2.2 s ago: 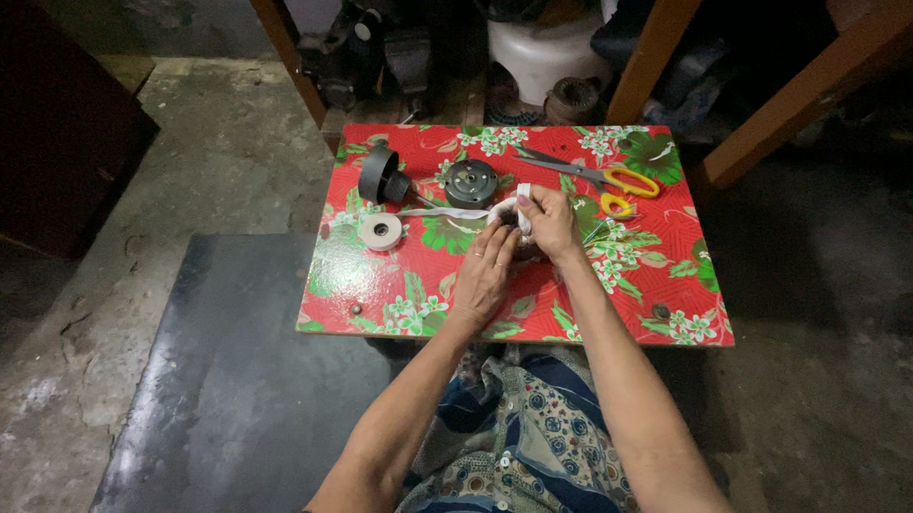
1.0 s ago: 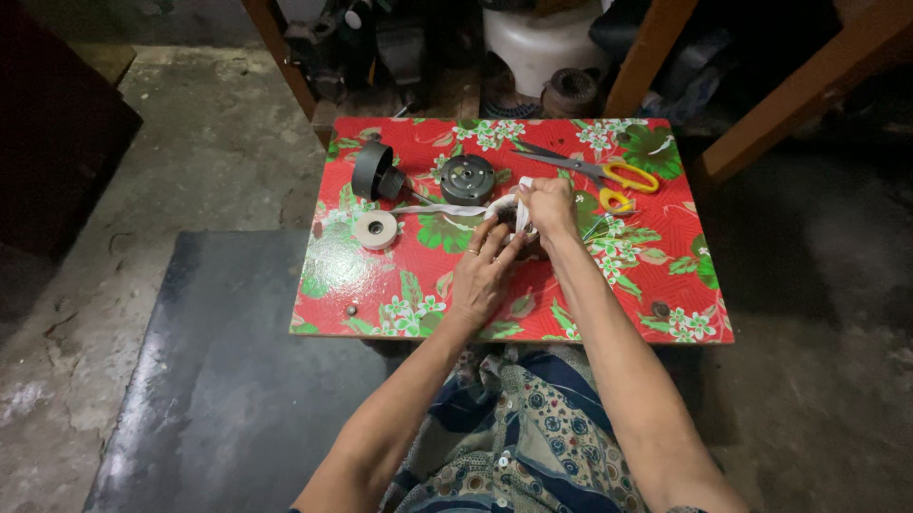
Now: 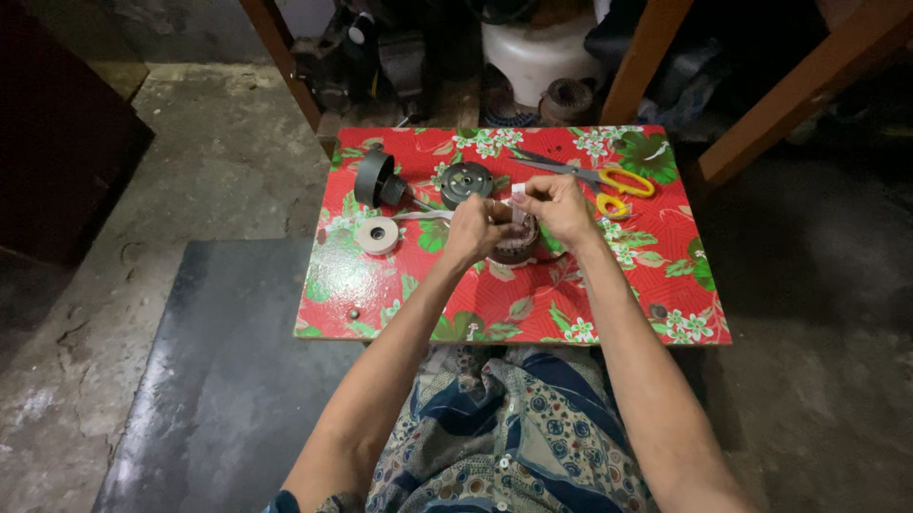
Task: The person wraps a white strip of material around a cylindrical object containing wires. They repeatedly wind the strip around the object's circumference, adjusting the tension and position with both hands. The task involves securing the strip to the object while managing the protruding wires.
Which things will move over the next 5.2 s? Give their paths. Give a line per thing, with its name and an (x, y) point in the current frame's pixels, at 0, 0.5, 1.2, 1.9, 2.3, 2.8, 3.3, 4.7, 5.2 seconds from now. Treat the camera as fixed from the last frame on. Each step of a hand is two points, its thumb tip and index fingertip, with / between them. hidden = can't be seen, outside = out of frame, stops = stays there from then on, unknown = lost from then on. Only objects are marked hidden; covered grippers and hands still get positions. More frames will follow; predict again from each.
white cloth strip: (518, 204) (512, 196) (523, 210) (539, 239) (541, 262) (535, 259) (528, 240) (525, 225) (526, 226)
left hand: (517, 233)/(512, 218) (511, 217)/(507, 209) stops
right hand: (513, 197)/(514, 201) (511, 193)/(508, 194) (544, 212)/(542, 206) (585, 320)/(576, 308) (609, 305)/(597, 312) (551, 294)/(556, 278) (538, 258)/(543, 254) (532, 290)/(533, 284) (543, 267)/(552, 268)

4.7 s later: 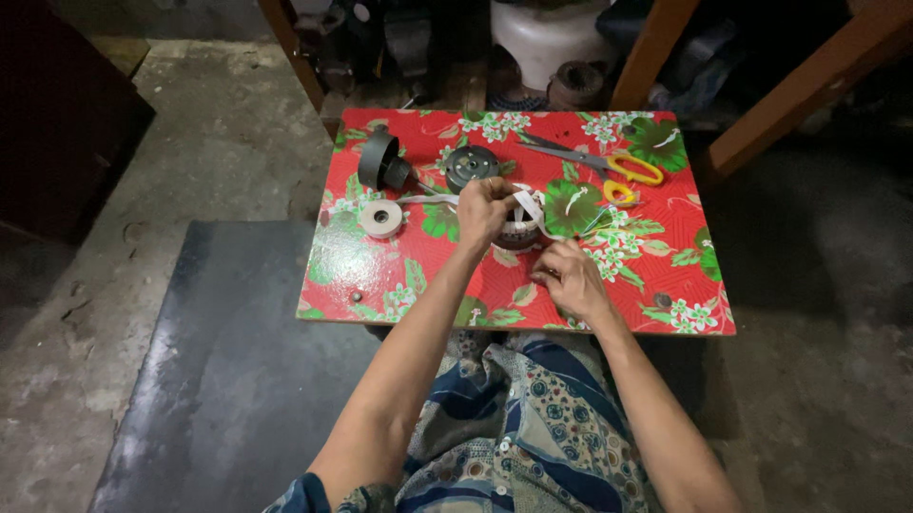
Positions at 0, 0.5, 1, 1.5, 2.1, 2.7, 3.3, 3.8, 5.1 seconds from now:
white cloth strip: (532, 211) (533, 212) (534, 211) (533, 210) (533, 210) (532, 209) (531, 207) (529, 211) (530, 240)
left hand: (518, 198)/(517, 192) (516, 198)/(516, 192) (517, 198)/(516, 193) (517, 197)/(518, 191) (518, 196)/(517, 193) (525, 194)/(524, 196) (525, 195)/(525, 195) (525, 206)/(526, 202) (518, 250)/(530, 234)
right hand: (538, 277)/(539, 271) (550, 254)/(559, 255) (554, 246)/(562, 249) (550, 246)/(559, 250) (543, 247)/(552, 253) (540, 243)/(549, 247) (533, 238)/(540, 242) (533, 237)/(538, 238) (544, 242)/(547, 231)

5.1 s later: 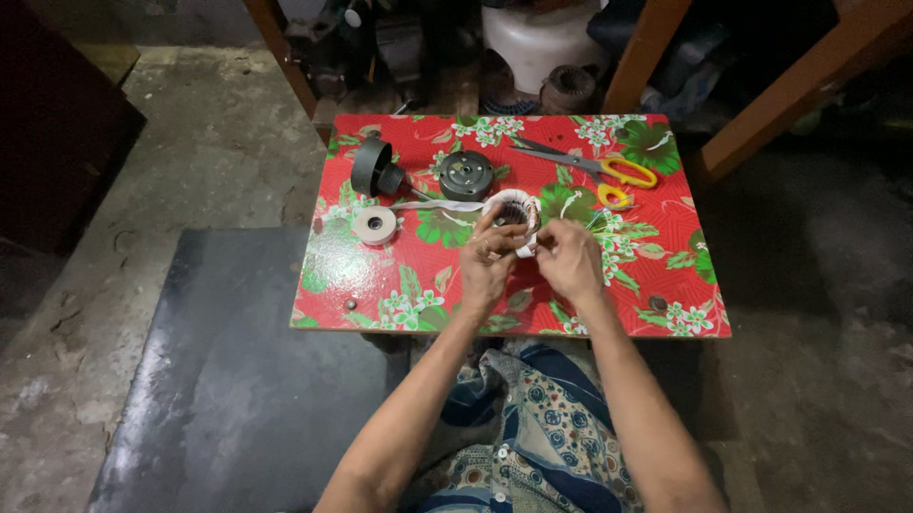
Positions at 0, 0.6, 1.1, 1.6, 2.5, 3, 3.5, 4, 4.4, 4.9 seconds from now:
white cloth strip: (526, 247) (530, 245) (531, 250) (528, 232) (520, 174) (518, 211) stops
left hand: (515, 256)/(527, 241) (521, 248)/(522, 237) (517, 250)/(526, 236) (525, 246)/(534, 235) (526, 242)/(526, 237) (523, 240)/(521, 237) (521, 244)/(519, 238) (520, 243)/(512, 238) (498, 203)/(494, 201) (524, 220)/(521, 213)
right hand: (541, 249)/(544, 237) (530, 220)/(511, 210) (522, 215)/(506, 205) (517, 194)/(519, 188) (539, 93)/(550, 87) (533, 222)/(538, 238) (526, 227)/(528, 238) (537, 229)/(535, 237) stops

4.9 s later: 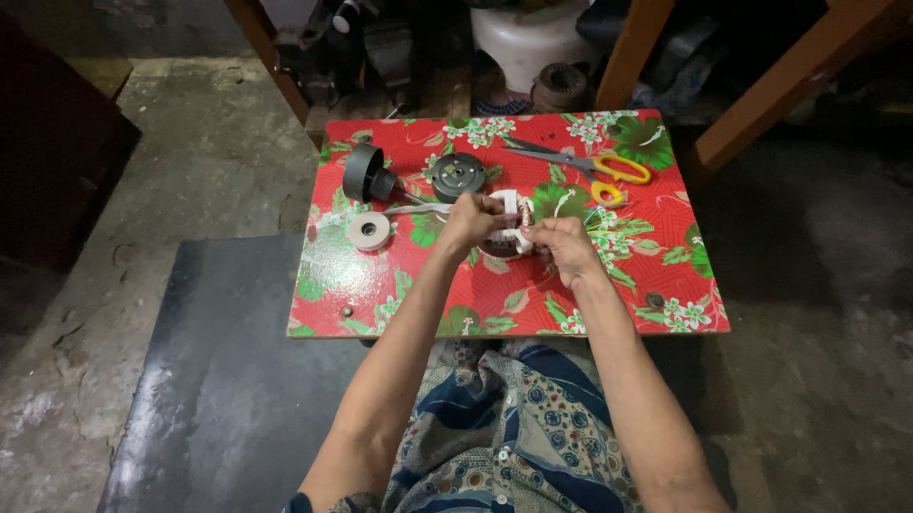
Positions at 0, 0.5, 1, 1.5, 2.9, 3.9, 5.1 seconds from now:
white cloth strip: (512, 217) (508, 213) (507, 208) (505, 208) (501, 200) stops
left hand: (514, 221)/(511, 215) (507, 200)/(493, 206) (508, 190)/(494, 193) (505, 188)/(489, 194) (500, 185)/(480, 192) (514, 225)/(505, 220) (503, 196)/(489, 176)
right hand: (525, 230)/(528, 240) (522, 240)/(522, 241) (519, 243)/(520, 240) (517, 245)/(519, 239) (507, 219)/(509, 205) (512, 211)/(520, 211) (511, 218)/(520, 190)

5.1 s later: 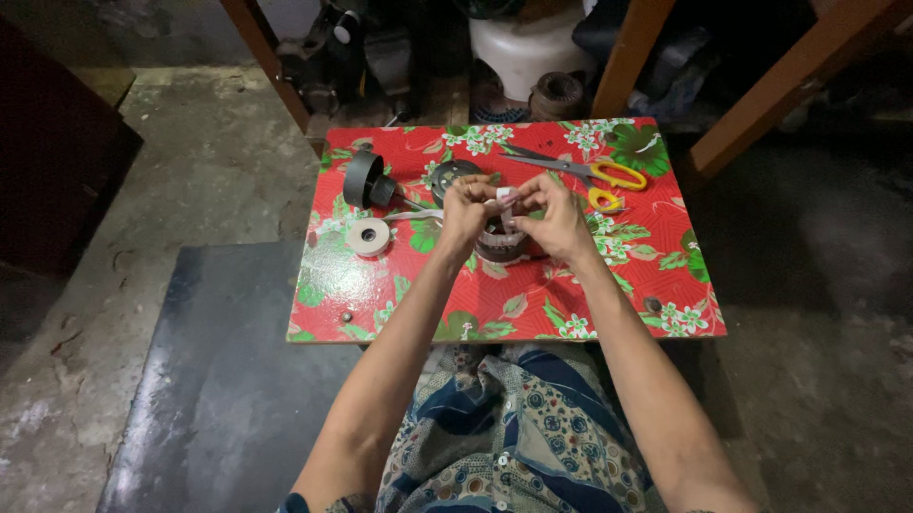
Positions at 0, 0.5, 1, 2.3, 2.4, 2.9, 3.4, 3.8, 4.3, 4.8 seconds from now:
left hand: (503, 200)/(489, 181) (503, 190)/(486, 170) (527, 248)/(479, 174) (504, 264)/(503, 233) (499, 272)/(503, 237) (496, 259)/(506, 245) (503, 269)/(505, 247) (510, 273)/(503, 248) (500, 233)/(496, 217) (507, 220)/(501, 203)
right hand: (512, 222)/(520, 195) (505, 223)/(512, 212) (505, 216)/(510, 208) (504, 206)/(513, 207) (505, 206)/(511, 205) (507, 204)/(515, 206) (509, 202)/(520, 208) (510, 200)/(521, 206) (508, 200)/(515, 199) (504, 199)/(507, 199)

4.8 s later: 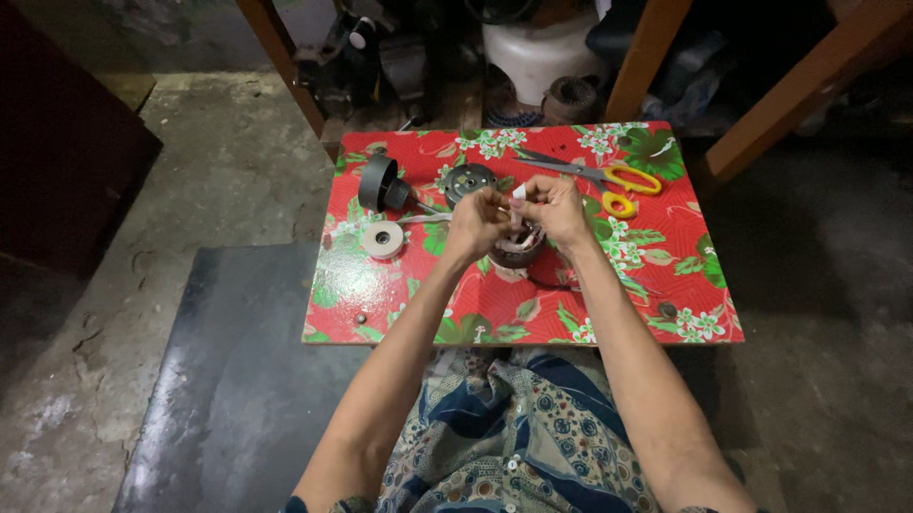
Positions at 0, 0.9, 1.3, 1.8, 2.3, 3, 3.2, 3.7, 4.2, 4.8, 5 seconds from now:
white cloth strip: (518, 205) (514, 194) (534, 206) (528, 238) (528, 241) (535, 232) stops
right hand: (514, 202)/(516, 202) (532, 193)/(537, 182) (558, 200)/(560, 178) (553, 302)/(559, 300) (539, 279)/(539, 265) (559, 268)/(562, 263) (562, 263)/(561, 265) (556, 272)/(563, 256) (572, 289)/(554, 282) stops

